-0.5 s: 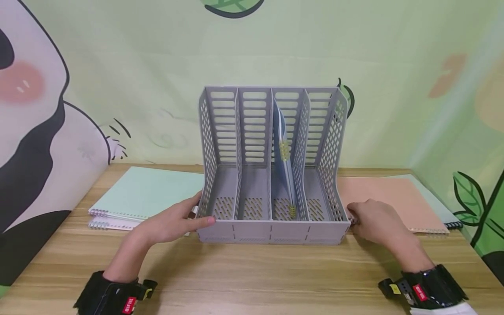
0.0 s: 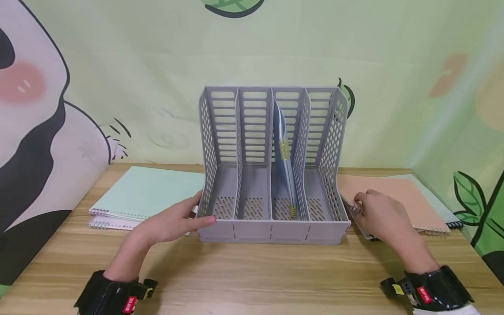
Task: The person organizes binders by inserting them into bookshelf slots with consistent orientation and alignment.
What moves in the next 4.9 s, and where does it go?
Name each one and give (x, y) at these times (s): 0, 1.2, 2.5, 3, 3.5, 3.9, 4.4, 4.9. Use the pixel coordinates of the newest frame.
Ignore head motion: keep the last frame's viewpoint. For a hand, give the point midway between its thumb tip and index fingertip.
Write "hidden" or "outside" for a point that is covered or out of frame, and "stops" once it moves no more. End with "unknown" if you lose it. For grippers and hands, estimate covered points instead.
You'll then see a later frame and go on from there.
peach spiral notebook: (393, 198) (395, 194) (375, 172) (376, 162) (372, 154) (377, 154) (380, 157) (380, 158)
right hand: (346, 205) (358, 195) (372, 177) (378, 170) (379, 165) (387, 160) (397, 156) (397, 158)

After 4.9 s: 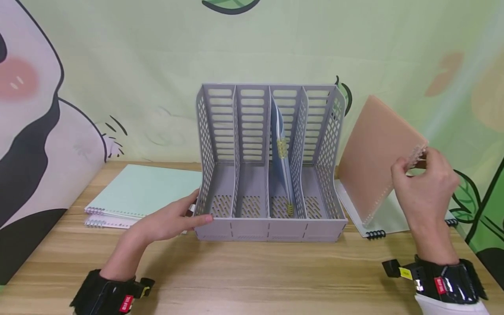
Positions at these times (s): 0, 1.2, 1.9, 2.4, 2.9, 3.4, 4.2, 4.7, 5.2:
peach spiral notebook: (377, 157) (375, 157) (372, 155) (372, 153) (372, 152) (377, 150) (384, 151) (393, 151) (407, 148)
right hand: (394, 156) (386, 166) (387, 164) (391, 163) (390, 163) (393, 163) (404, 170) (416, 173) (434, 172)

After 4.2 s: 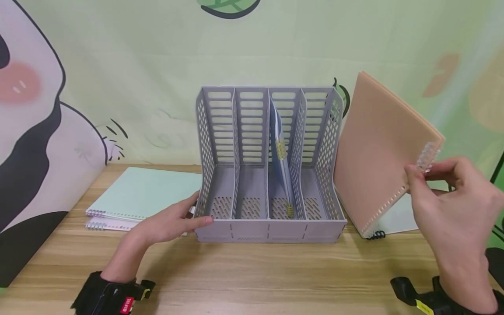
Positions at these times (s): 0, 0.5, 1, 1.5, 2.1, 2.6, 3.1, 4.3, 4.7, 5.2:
peach spiral notebook: (381, 151) (390, 152) (404, 148) (405, 143) (377, 133) (358, 128) (334, 134) (318, 143) (318, 146) (316, 154)
right hand: (402, 170) (413, 173) (431, 172) (432, 172) (407, 158) (388, 144) (355, 137) (324, 137) (321, 143) (318, 154)

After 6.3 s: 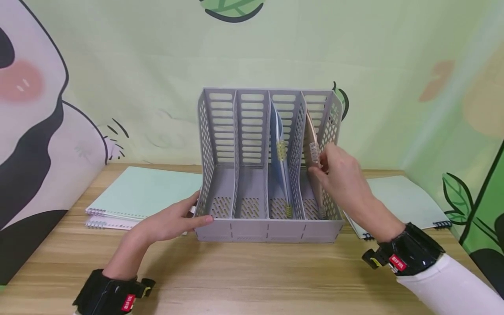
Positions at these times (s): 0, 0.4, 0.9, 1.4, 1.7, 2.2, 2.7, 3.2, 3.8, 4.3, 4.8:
pale green notebook with black rings: (394, 200) (394, 200) (394, 200) (394, 200) (394, 200) (394, 200) (394, 200) (388, 203) (388, 204) (384, 206) (384, 207)
right hand: (309, 166) (305, 169) (315, 172) (338, 178) (348, 199) (362, 211) (360, 210) (360, 213) (359, 219) (352, 220) (352, 221)

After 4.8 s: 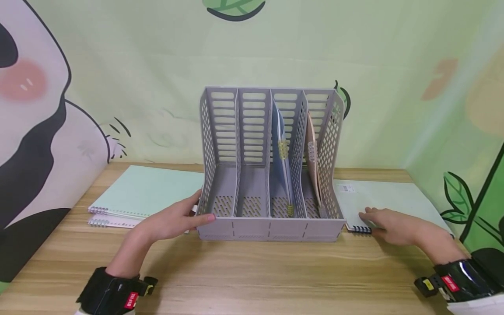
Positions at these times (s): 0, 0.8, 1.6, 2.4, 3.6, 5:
pale green notebook with black rings: (386, 206) (385, 204) (387, 199) (392, 190) (384, 169) (391, 161)
right hand: (353, 220) (352, 213) (355, 201) (366, 187) (386, 167) (411, 166)

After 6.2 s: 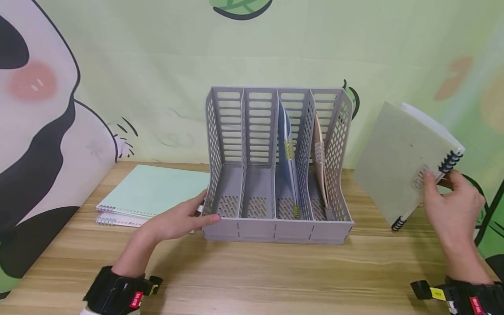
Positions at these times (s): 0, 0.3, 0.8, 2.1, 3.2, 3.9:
pale green notebook with black rings: (402, 163) (400, 163) (394, 163) (389, 158) (392, 158) (406, 151)
right hand: (415, 170) (414, 170) (407, 175) (407, 167) (413, 170) (425, 164)

